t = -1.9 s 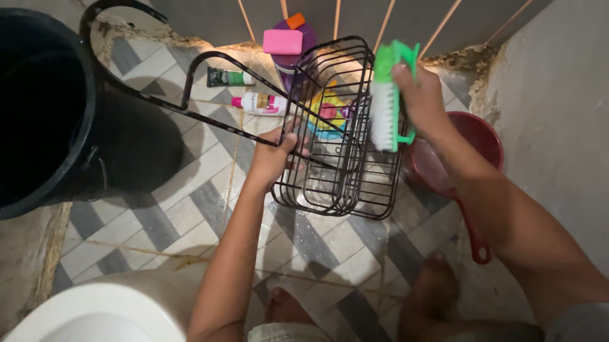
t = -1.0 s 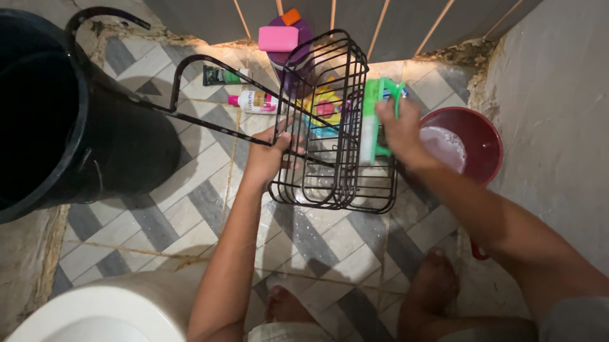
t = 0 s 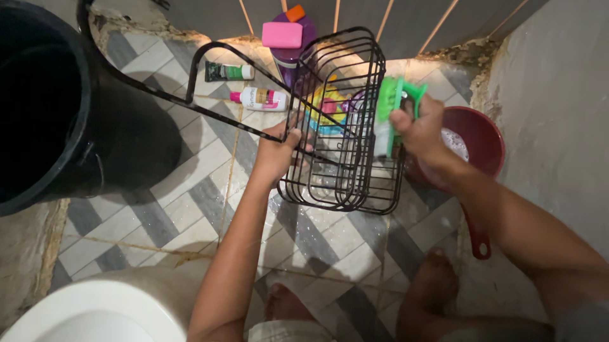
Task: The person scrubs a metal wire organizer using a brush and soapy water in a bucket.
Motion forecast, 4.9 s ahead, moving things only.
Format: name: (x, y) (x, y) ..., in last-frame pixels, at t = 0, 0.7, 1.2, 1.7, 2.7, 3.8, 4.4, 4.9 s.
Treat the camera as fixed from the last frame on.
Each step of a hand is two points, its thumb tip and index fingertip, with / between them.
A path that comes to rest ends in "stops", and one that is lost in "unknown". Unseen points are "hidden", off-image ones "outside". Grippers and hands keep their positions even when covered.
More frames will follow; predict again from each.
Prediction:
black wire organizer: (335, 123) (333, 129) (333, 132) (332, 126) (332, 125) (339, 126) (343, 122) (350, 122)
green scrub brush: (394, 116) (399, 85) (409, 90) (387, 127) (382, 151) (340, 131) (341, 138) (351, 125)
left hand: (298, 130)/(303, 115) (295, 132)/(301, 117) (294, 136)/(300, 120) (293, 132)/(298, 116) (292, 134)/(297, 120) (299, 136)/(305, 121) (303, 134)/(310, 126) (306, 134)/(313, 120)
right hand: (392, 110)/(399, 101) (387, 93)/(403, 76) (397, 84)/(410, 78) (377, 136)/(383, 116) (371, 174)/(382, 144) (340, 117)/(325, 124) (333, 140)/(321, 137) (350, 128)/(341, 123)

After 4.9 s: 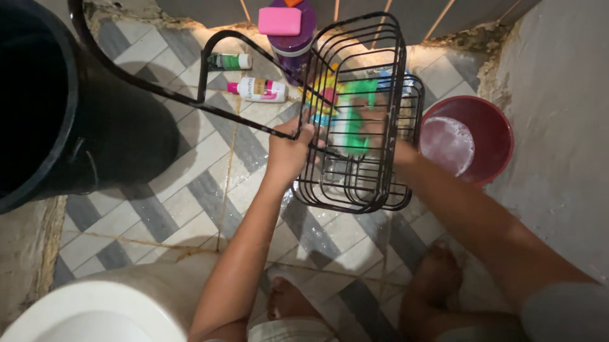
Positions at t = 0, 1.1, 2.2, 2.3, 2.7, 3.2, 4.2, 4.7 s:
black wire organizer: (354, 114) (350, 116) (337, 113) stops
green scrub brush: (355, 117) (389, 107) (445, 148) (448, 148) (473, 121) (364, 116) (356, 153) (357, 133)
left hand: (309, 127)/(315, 112) (307, 128)/(313, 112) (297, 127)/(300, 108) stops
right hand: (353, 120)/(344, 114) (393, 96)/(389, 96) (435, 140)/(443, 150) (426, 145)/(437, 152) (458, 117)/(471, 121) (365, 102)/(364, 105) (364, 140)/(355, 146) (374, 117)/(362, 125)

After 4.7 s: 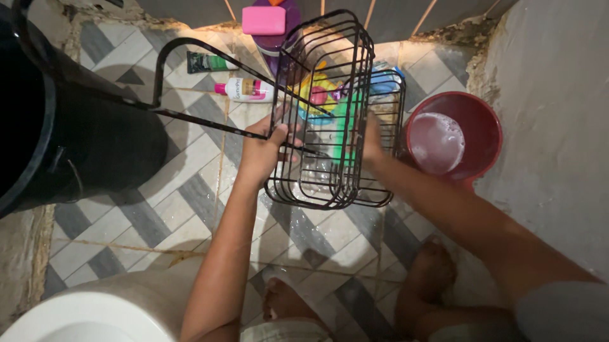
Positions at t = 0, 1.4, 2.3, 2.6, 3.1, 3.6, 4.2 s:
black wire organizer: (325, 112) (339, 116) (338, 113) (341, 111) (336, 110) (337, 108) (345, 113)
green scrub brush: (346, 128) (355, 131) (362, 156) (364, 151) (370, 102) (353, 164) (356, 156)
left hand: (285, 125)/(286, 105) (297, 125)/(305, 115) (295, 124)/(302, 115) (298, 125)/(306, 116) (294, 122)/(302, 109) (294, 122)/(295, 97) (299, 123)/(299, 98)
right hand: (363, 111)/(351, 120) (355, 114)/(349, 131) (369, 140)/(363, 150) (362, 149)/(357, 150) (380, 80)/(368, 85) (352, 150)/(350, 151) (363, 144)/(350, 147)

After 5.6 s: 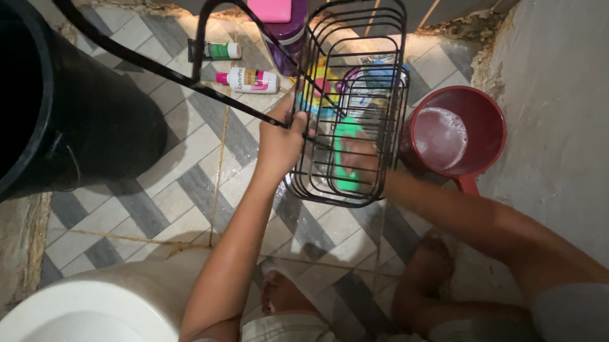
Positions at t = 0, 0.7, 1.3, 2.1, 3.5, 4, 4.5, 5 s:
black wire organizer: (348, 105) (348, 101) (353, 95) (370, 107) (364, 107) (351, 97) (355, 98) (371, 103)
green scrub brush: (347, 154) (356, 129) (380, 114) (440, 153) (360, 109) (350, 131) (351, 133) (365, 119)
left hand: (305, 114)/(312, 90) (306, 116)/(310, 95) (311, 105)/(309, 81) (327, 105)/(327, 83) (319, 106)/(319, 81) (309, 106)/(313, 86) (313, 106)/(315, 84) (324, 110)/(323, 86)
right hand: (351, 145)/(347, 140) (356, 137)/(351, 128) (377, 118)/(374, 112) (448, 137)/(446, 138) (382, 106)/(371, 104) (366, 122)/(358, 115) (373, 130)/(365, 121) (375, 113)/(365, 113)

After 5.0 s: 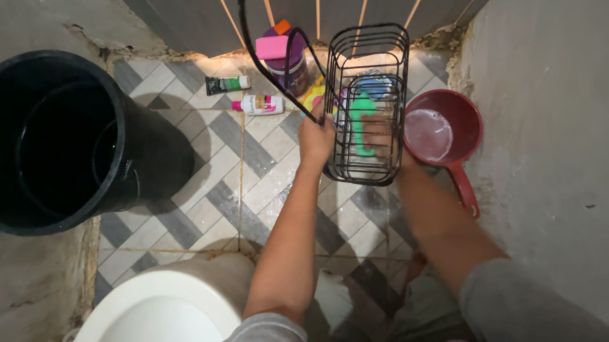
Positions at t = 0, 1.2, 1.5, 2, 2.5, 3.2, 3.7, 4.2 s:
black wire organizer: (365, 106) (365, 100) (362, 96) (356, 95) (353, 99) (348, 97) (340, 104) (356, 108)
green scrub brush: (362, 124) (358, 141) (360, 134) (353, 142) (356, 136) (349, 142) (349, 135) (348, 155)
left hand: (329, 117)/(326, 99) (329, 111)/(326, 96) (327, 110)/(323, 89) (323, 108)/(320, 93) (321, 105)/(320, 91) (313, 110)/(311, 91) (309, 116)/(311, 102) (320, 111)/(319, 96)
right hand: (369, 118)/(360, 119) (366, 137)/(359, 142) (369, 131)/(359, 134) (379, 124)/(360, 135) (362, 132)/(359, 130) (344, 152)/(343, 146) (339, 140)/(340, 136) (358, 143)/(355, 145)

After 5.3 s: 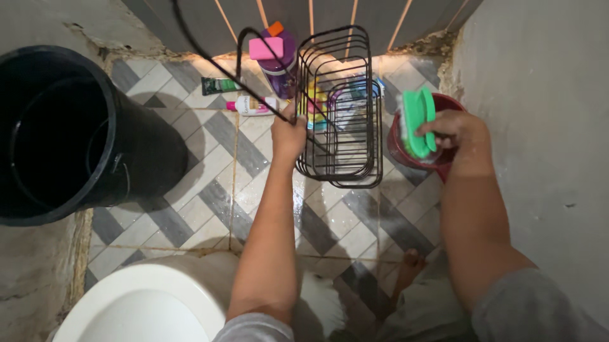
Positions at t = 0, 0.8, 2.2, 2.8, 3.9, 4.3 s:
black wire organizer: (336, 108) (340, 115) (341, 122) (351, 137) (355, 129) (353, 130)
green scrub brush: (418, 123) (414, 143) (434, 93) (297, 10) (335, 57) (335, 24)
left hand: (302, 117)/(300, 97) (309, 116)/(308, 97) (309, 124)/(309, 106) (324, 118)/(321, 101) (325, 120)/(322, 94) (325, 119)/(322, 91)
right hand: (418, 134)/(427, 134) (411, 142)/(417, 145) (428, 77)/(441, 91) (299, 51)/(326, 39) (334, 52)/(353, 68) (344, 18)/(351, 43)

